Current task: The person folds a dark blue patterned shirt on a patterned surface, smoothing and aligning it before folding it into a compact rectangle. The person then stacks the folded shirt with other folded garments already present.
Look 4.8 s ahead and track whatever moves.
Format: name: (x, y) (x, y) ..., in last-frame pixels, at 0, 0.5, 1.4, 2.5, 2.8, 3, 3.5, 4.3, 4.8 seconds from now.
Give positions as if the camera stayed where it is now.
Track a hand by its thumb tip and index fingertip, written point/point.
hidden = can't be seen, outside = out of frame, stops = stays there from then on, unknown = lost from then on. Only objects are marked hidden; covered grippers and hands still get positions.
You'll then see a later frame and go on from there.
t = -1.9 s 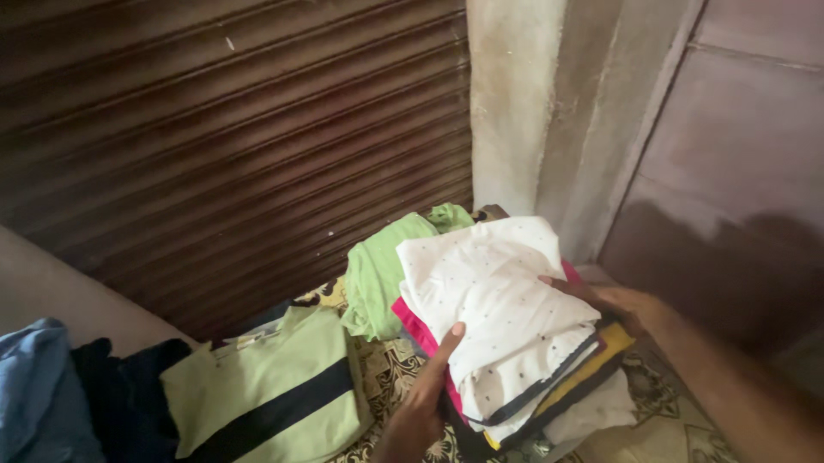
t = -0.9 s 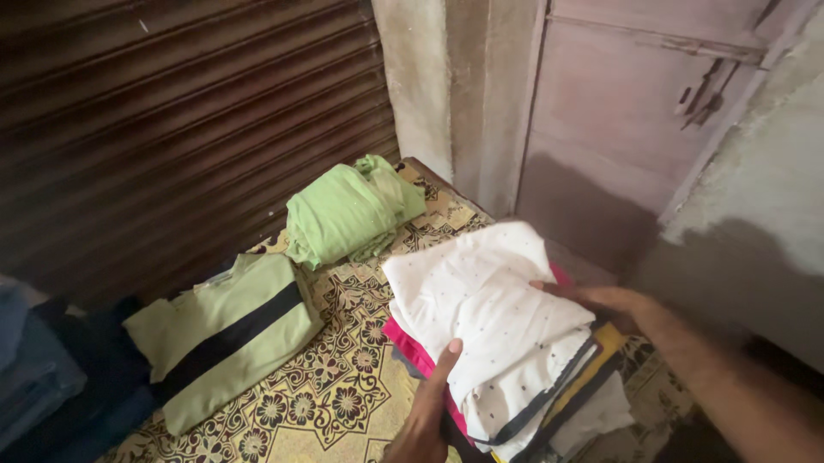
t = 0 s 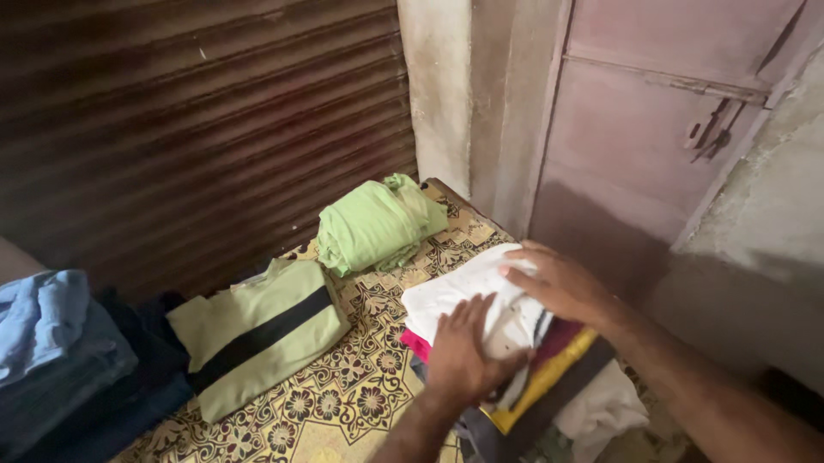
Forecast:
stack of folded clothes topped by white dotted shirt: (505, 337) (518, 349) (512, 364) (524, 322) (531, 324) (548, 308) (555, 301) (547, 296) (535, 302)
left hand: (528, 353)/(488, 295) (506, 340)/(488, 309) (527, 300)/(518, 326) (446, 284)/(488, 290) (483, 278)/(510, 285) (511, 261)/(479, 282) (512, 267)/(436, 307) (493, 272)/(448, 294) (494, 267)/(467, 284)
right hand: (509, 270)/(514, 247) (538, 311)/(553, 308) (608, 402)/(614, 399) (566, 288)/(567, 298) (550, 278)/(555, 291) (538, 285)/(545, 302) (559, 250)/(578, 262) (566, 243)/(576, 243) (541, 264)/(542, 265)

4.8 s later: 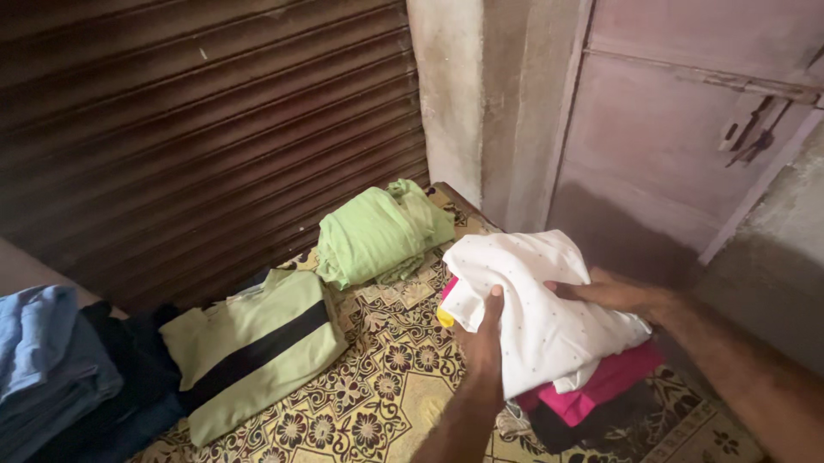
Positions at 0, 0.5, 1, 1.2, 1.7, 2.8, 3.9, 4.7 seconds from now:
stack of folded clothes topped by white dotted shirt: (547, 322) (560, 319) (548, 299) stops
light green folded cloth bundle: (382, 234) (382, 234) (382, 234) (382, 234) (389, 230) (358, 254) (419, 392) (432, 394)
left hand: (500, 291)/(472, 304) (458, 286)/(423, 317) (359, 225)/(315, 251) (341, 215)/(307, 246) (354, 211)/(360, 233) (310, 234)/(335, 242) (371, 382)/(334, 393) (355, 392)/(334, 371)
right hand: (553, 286)/(555, 283) (558, 242)/(585, 226) (478, 161)/(499, 164) (421, 171)/(445, 182) (380, 209)/(399, 206) (341, 230)/(370, 236) (400, 368)/(431, 302) (380, 407)/(384, 356)

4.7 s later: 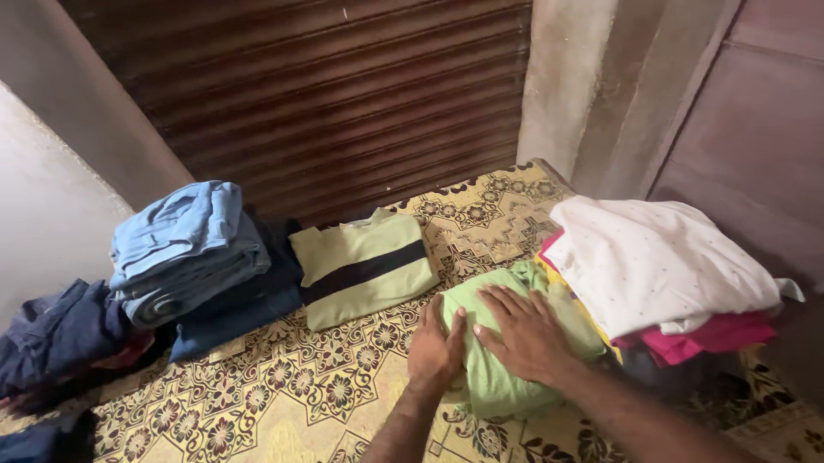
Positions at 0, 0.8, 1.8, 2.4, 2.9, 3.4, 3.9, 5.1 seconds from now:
light green folded cloth bundle: (512, 341) (535, 326) stops
pale green shirt with black stripe: (363, 268) (363, 268) (381, 274) (366, 358) (363, 429) (341, 366) stops
folded navy trousers: (45, 444) (45, 444) (45, 444) (45, 444) (45, 444) (45, 444) (45, 444) outside
left hand: (459, 311)/(436, 294) (332, 265)/(307, 279) (334, 257)/(320, 255) (288, 359)/(288, 345) (285, 435)/(230, 423) (343, 446)/(327, 396) (252, 450)/(232, 418) outside
right hand: (478, 330)/(484, 290) (394, 237)/(414, 235) (404, 241)/(407, 247) (382, 313)/(390, 311) (399, 387)/(411, 320) (350, 450)/(343, 395) (296, 436)/(302, 380) outside

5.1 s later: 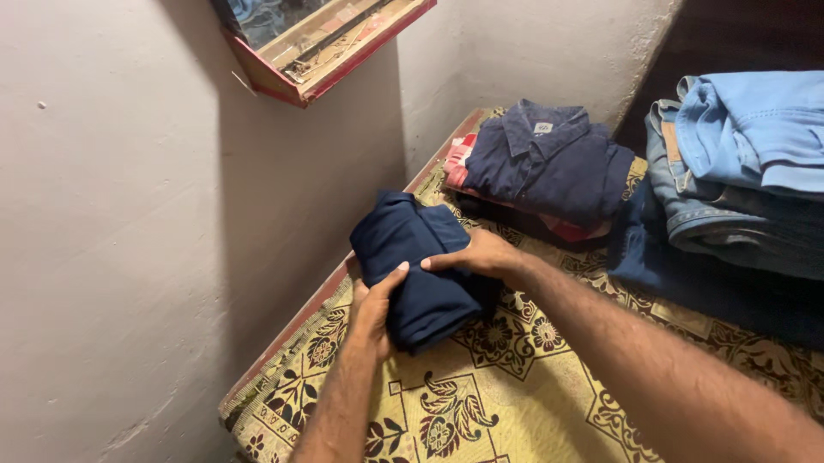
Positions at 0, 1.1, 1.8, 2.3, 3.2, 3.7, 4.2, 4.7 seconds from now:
folded navy trousers: (418, 270) (342, 326) (332, 317) (284, 280) stops
stack of folded blue jeans: (740, 193) (740, 193) (740, 193) (740, 193) (740, 193) (732, 208) (723, 210) (720, 213)
left hand: (406, 267)/(386, 260) (324, 316)/(304, 285) (327, 304)/(312, 277) (415, 259)/(415, 233) (650, 176)/(645, 210) (645, 171)/(654, 207) (636, 171)/(652, 201) (631, 179)/(654, 204)
right hand: (429, 268)/(441, 253) (342, 361)/(358, 341) (419, 351)/(441, 332) (644, 304)/(619, 308) outside outside/(791, 254) outside/(777, 250) outside/(791, 247)

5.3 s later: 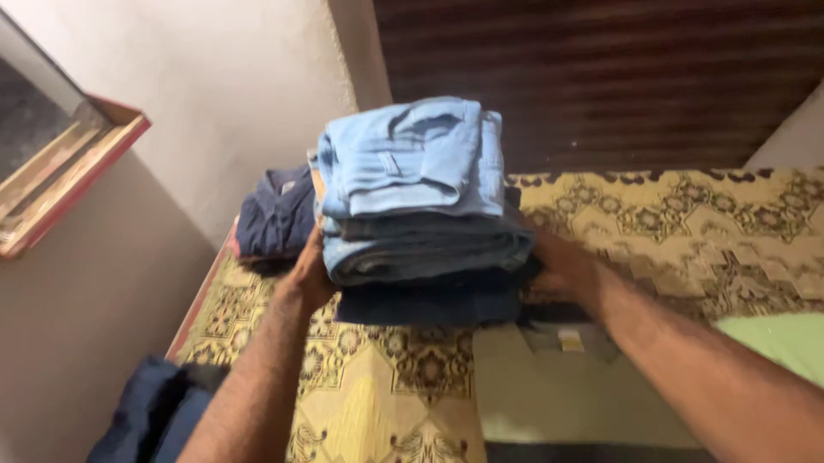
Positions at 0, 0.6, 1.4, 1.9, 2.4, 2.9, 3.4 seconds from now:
stack of folded blue jeans: (418, 206) (385, 246) (381, 334) (374, 369) (374, 369) (374, 369) hidden
left hand: (323, 213)/(362, 221) (290, 263)/(324, 267) (298, 366)/(318, 376) (226, 301)/(255, 306) (194, 246)/(209, 264) (226, 236)/(206, 269) (231, 218)/(243, 237)
right hand: (493, 223)/(473, 232) (491, 228)/(458, 257) (482, 320)/(460, 339) (512, 295)/(522, 283) (437, 215)/(454, 219) (332, 209)/(380, 211) (292, 205)/(318, 208)

